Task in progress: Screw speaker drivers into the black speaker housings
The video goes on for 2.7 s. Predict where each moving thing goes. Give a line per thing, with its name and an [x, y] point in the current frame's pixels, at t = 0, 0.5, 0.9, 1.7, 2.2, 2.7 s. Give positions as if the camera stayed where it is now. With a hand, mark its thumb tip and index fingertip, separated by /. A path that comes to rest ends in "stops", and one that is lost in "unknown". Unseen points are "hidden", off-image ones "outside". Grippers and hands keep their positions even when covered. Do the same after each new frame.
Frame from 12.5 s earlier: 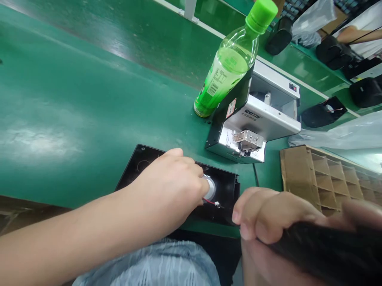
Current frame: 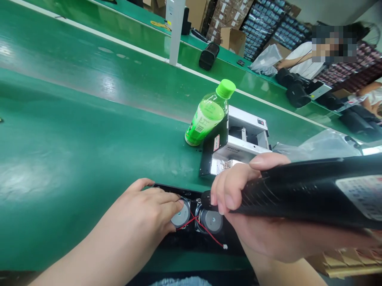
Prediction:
black electric screwdriver: [335, 188] [299, 185] [303, 183] [321, 211] outside outside
left hand: [176, 214]/[187, 211] [179, 214]/[189, 214] [178, 216]/[188, 214] [175, 219]/[185, 215] [172, 222]/[181, 217] [174, 222]/[188, 215]

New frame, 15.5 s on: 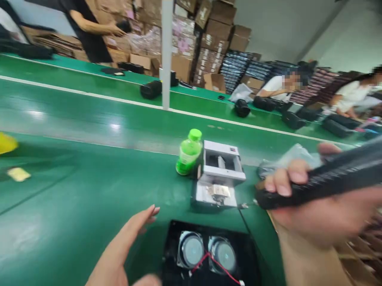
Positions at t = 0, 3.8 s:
black electric screwdriver: [325, 180] [286, 206]
left hand: [153, 260]/[148, 209] [187, 280]/[172, 218]
right hand: outside/[330, 148] outside/[264, 161]

